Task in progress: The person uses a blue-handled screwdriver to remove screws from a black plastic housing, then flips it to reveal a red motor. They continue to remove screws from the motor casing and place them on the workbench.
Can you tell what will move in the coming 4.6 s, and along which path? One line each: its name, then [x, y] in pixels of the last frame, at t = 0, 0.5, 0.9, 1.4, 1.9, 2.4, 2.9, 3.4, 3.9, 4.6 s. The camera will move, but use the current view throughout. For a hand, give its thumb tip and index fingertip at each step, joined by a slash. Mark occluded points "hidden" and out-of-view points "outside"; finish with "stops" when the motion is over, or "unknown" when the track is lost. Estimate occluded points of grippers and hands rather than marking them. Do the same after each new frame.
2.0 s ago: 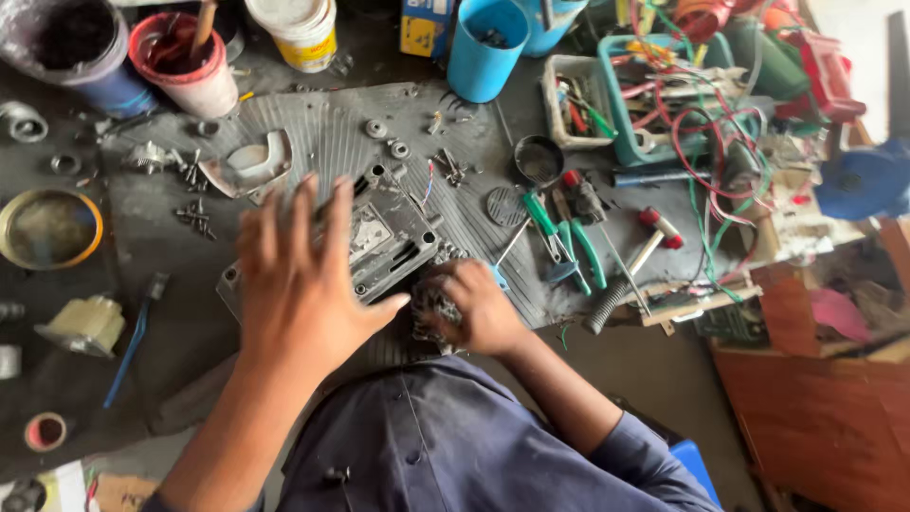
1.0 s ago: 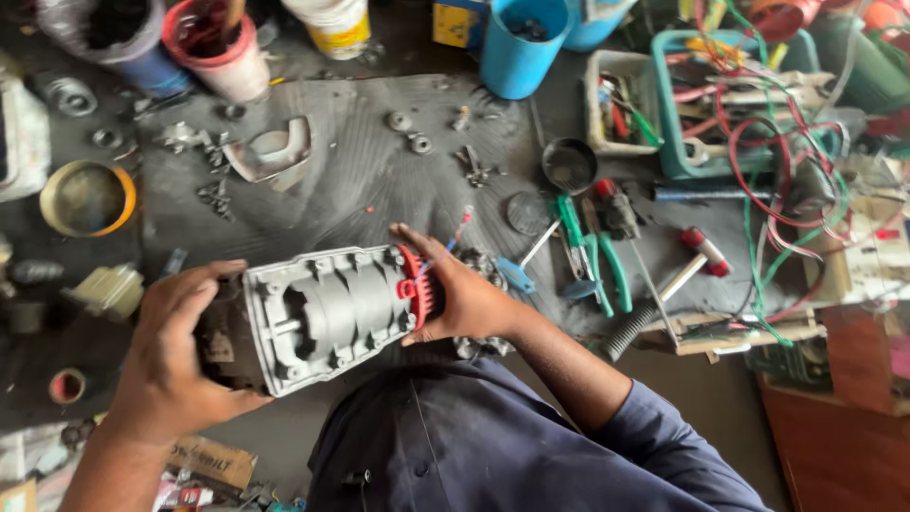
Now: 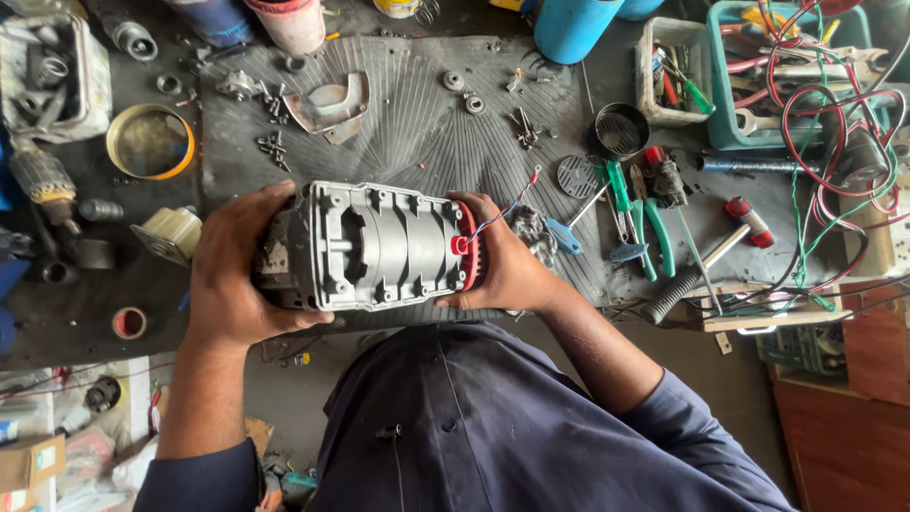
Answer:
black housing with red motor: [370, 247] [342, 209] [334, 237] [384, 285] [384, 274] [441, 244] [420, 267] [407, 262] stops
left hand: [339, 311]/[281, 194] [278, 255]/[230, 166] [266, 268]/[230, 162] [363, 328]/[350, 245] [337, 322]/[307, 321] [337, 318]/[336, 325] [314, 378]/[244, 364] [343, 412]/[305, 405] [359, 425]/[341, 407] [319, 334]/[287, 322]
right hand: [441, 306]/[449, 193] [417, 284]/[441, 177] [400, 327]/[443, 225] [459, 338]/[502, 278] [418, 348]/[502, 230] [487, 307]/[544, 208] [460, 332]/[525, 217] [456, 358]/[516, 310] [384, 393]/[389, 380] [438, 326]/[480, 316]

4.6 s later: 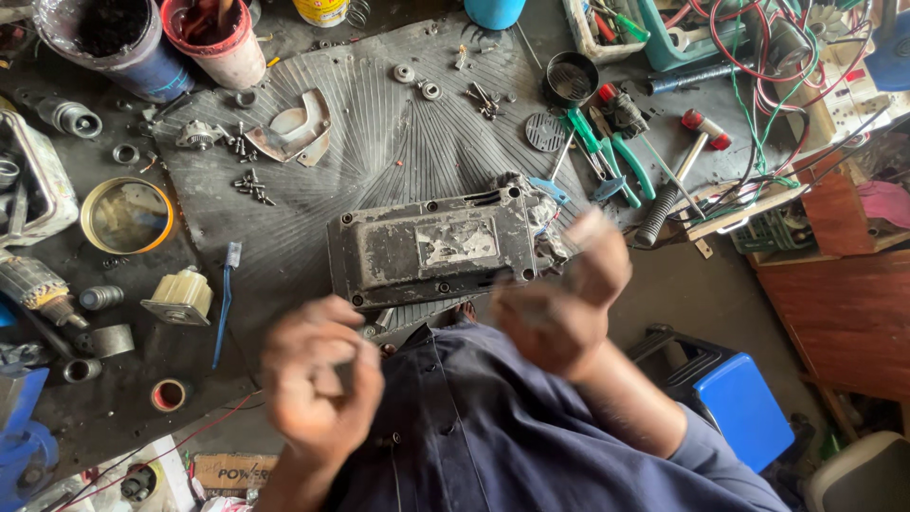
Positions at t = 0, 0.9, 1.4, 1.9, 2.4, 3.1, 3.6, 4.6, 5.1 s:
black housing with red motor: [434, 249] [451, 246] [454, 217] [391, 213] [409, 211] [425, 208] [427, 207] [434, 217] [431, 214]
red-headed hammer with dark wooden handle: [307, 331] [307, 331] [266, 299] stops
slim metal chisel: [384, 317] [334, 276] [314, 259] [305, 273] [298, 277] [298, 277] [298, 277] [298, 277] [321, 277]
left hand: [373, 341]/[344, 337] [405, 307]/[354, 252] [316, 267]/[276, 240] [324, 297]/[292, 263] [413, 302]/[350, 223] [406, 281]/[363, 194] [446, 299]/[373, 211] [389, 313]/[353, 274] [319, 294]/[306, 286]
right hand: [480, 299]/[521, 276] [497, 304]/[464, 217] [501, 280]/[499, 179] [487, 218]/[503, 161] [486, 257]/[504, 211] [505, 258]/[504, 185] [483, 243]/[483, 187] [522, 308]/[536, 215] [502, 296]/[516, 204]

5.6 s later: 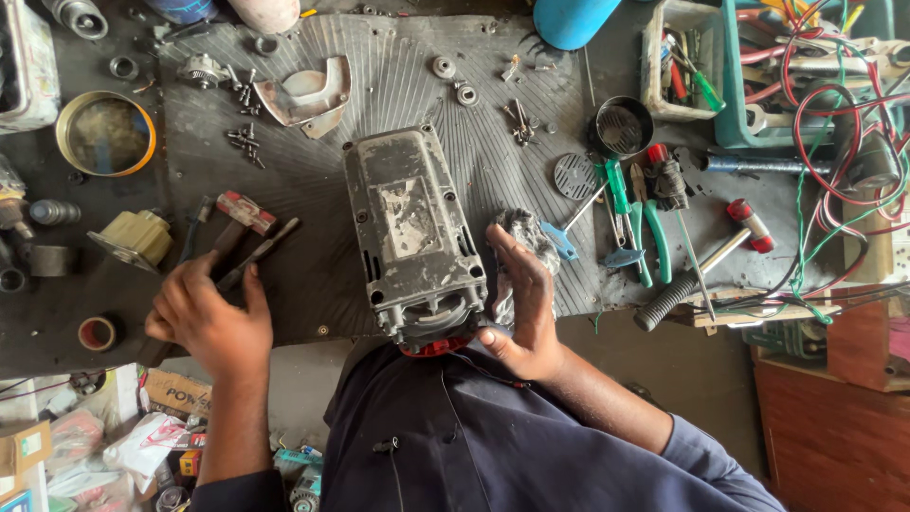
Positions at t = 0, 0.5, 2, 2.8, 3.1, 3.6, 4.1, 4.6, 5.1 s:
black housing with red motor: [414, 235] [419, 236] [414, 235] [414, 235] [415, 235] [427, 230] [476, 244] [427, 280] [409, 270]
left hand: [250, 261]/[214, 252] [263, 249]/[238, 224] [335, 376]/[345, 367] [333, 343]/[339, 311] [367, 322]/[364, 246] [390, 271]/[372, 205] [394, 305]/[357, 252] [406, 348]/[323, 257] [340, 256]/[276, 205]
right hand: [481, 335]/[517, 248] [459, 341]/[506, 258] [434, 413]/[443, 426] [506, 394]/[522, 354] [524, 423]/[518, 328] [374, 352]/[527, 277] [533, 283]/[550, 241] [519, 275]/[494, 256] [500, 266]/[480, 260]

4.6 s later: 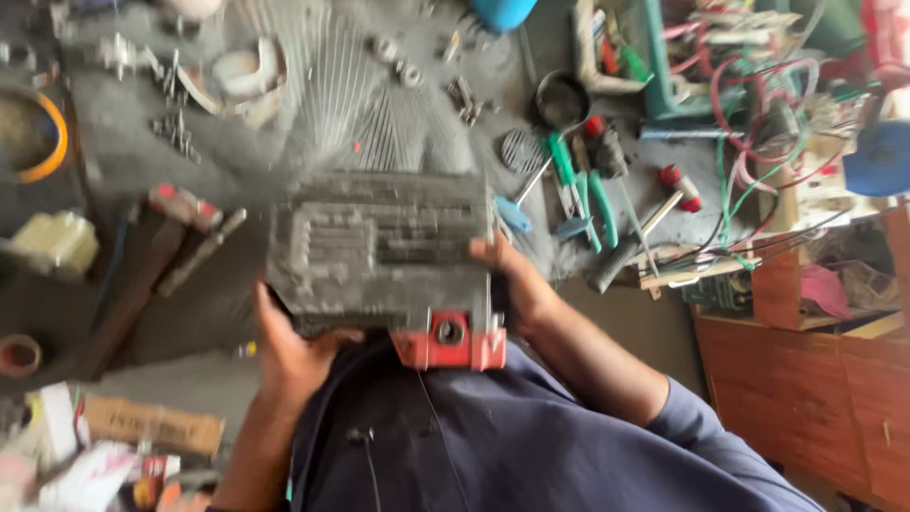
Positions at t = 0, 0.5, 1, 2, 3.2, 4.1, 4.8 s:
black housing with red motor: [387, 263] [367, 256] [372, 221] [407, 228] [342, 256] [355, 257] [352, 243]
dirty grey rag: [489, 237] [489, 237] [489, 237] [515, 279] [477, 220] [488, 233] [520, 194]
blue T-handle screwdriver: [512, 216] [512, 216] hidden hidden hidden hidden [571, 180]
red-headed hammer with dark wooden handle: [146, 267] [146, 267] [146, 267] [146, 249] [149, 265] stops
left hand: [372, 332]/[276, 248] [294, 244]/[217, 196] [246, 215]/[223, 140] [174, 259]/[170, 231] [401, 245]/[388, 177] [406, 244]/[384, 172] [400, 219]/[384, 158]
right hand: [478, 249]/[451, 235] [458, 244]/[438, 242] [446, 285]/[481, 145] [488, 276]/[496, 265] [475, 283]/[472, 251] [544, 220]/[517, 196] [584, 194]/[607, 190]

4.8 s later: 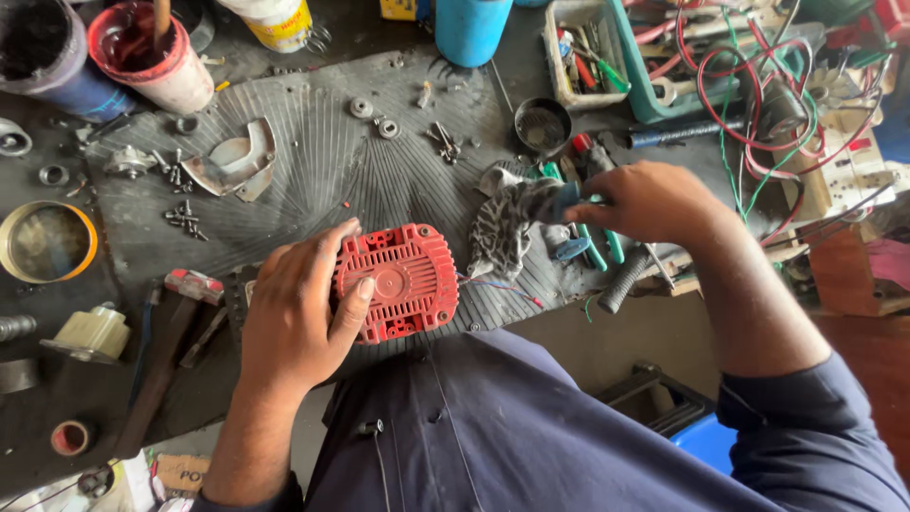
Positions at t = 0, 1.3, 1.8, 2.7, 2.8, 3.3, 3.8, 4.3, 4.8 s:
dirty grey rag: [509, 225] [556, 221] stops
blue T-handle screwdriver: [562, 202] [430, 131] [428, 156] [387, 236] [424, 200] [424, 230] [425, 184] [442, 220] [427, 198]
left hand: [370, 279]/[349, 223] [418, 222]/[406, 208] [424, 225]/[420, 210] [406, 355]/[359, 245] [406, 348]/[345, 217] [410, 338]/[346, 220] [406, 338]/[353, 223] [411, 335]/[344, 226] [397, 302]/[352, 161]
right hand: [573, 217]/[600, 207] [433, 150]/[406, 109] [430, 170]/[404, 130] [350, 276]/[383, 225] [370, 217]/[407, 196] [375, 221]/[405, 225] [496, 218]/[444, 212] [457, 218]/[448, 171] [410, 151]/[387, 150]

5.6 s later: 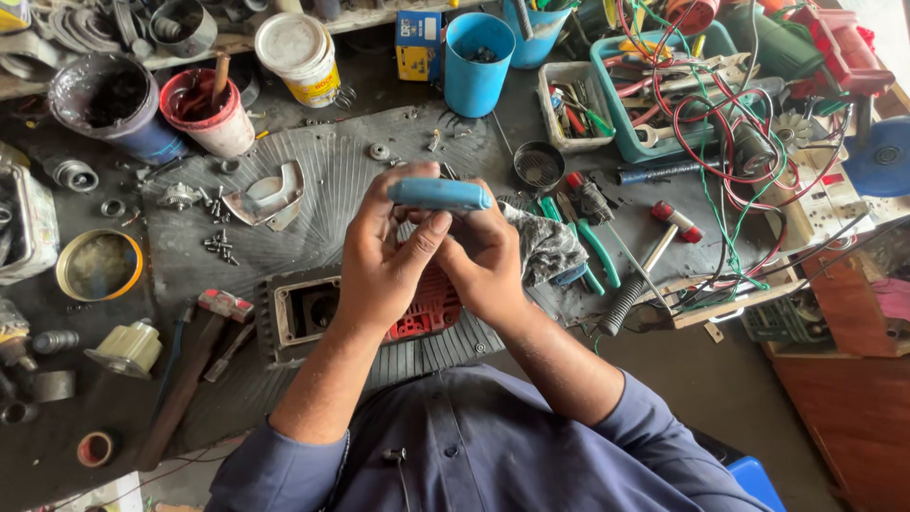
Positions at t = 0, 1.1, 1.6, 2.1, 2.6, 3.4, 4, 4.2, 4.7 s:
left hand: [443, 215]/[427, 168] [446, 219]/[439, 217] [437, 222]/[442, 209] [437, 236]/[450, 215] [431, 231]/[446, 208] [424, 230]/[435, 205] [441, 230]/[435, 219] [442, 235]/[429, 226] [444, 227]/[438, 218]
right hand: [431, 235]/[429, 209] [436, 241]/[451, 233] [442, 258]/[487, 171] [429, 218]/[479, 147] [461, 164]/[468, 116] [407, 241]/[438, 192] [462, 191]/[439, 141] [407, 203]/[419, 145] [447, 225]/[401, 184]

